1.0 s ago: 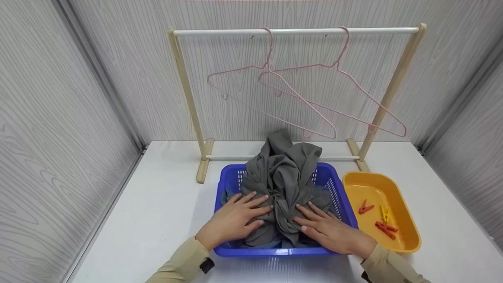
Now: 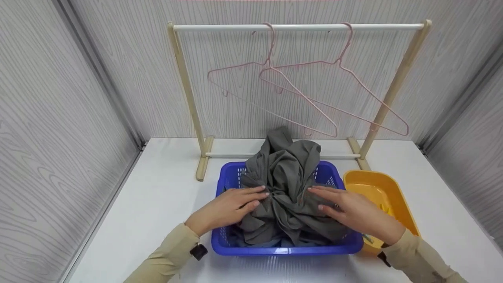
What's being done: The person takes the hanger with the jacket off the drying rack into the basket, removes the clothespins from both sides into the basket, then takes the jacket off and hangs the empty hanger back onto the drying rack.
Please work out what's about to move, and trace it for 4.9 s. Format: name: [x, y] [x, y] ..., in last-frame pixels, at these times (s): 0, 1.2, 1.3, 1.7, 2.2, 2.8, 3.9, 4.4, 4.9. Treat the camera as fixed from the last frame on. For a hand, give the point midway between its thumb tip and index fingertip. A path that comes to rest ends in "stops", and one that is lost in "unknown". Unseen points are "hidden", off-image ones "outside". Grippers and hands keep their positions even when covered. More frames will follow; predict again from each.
left hand: [260, 194] [255, 164] [252, 163] [250, 159] [246, 153] [245, 147] [254, 188] [260, 195] [270, 213]
right hand: [310, 195] [297, 161] [299, 162] [302, 156] [305, 151] [305, 151] [317, 194] [300, 191] [279, 212]

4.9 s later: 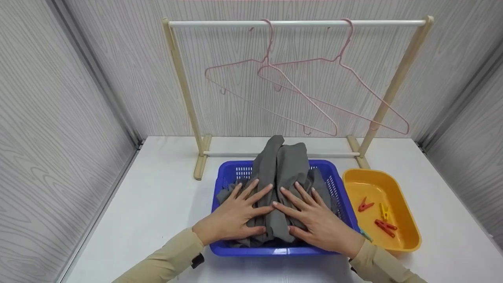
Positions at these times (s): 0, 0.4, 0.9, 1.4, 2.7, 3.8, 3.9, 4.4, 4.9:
dark gray jacket: [279, 197] [280, 197] [280, 198] [281, 200] [282, 203] [280, 209] [278, 208] [275, 204] [275, 205]
left hand: [269, 213] [268, 219] [267, 220] [268, 171] [265, 159] [279, 227] [275, 229] [267, 218] [267, 222]

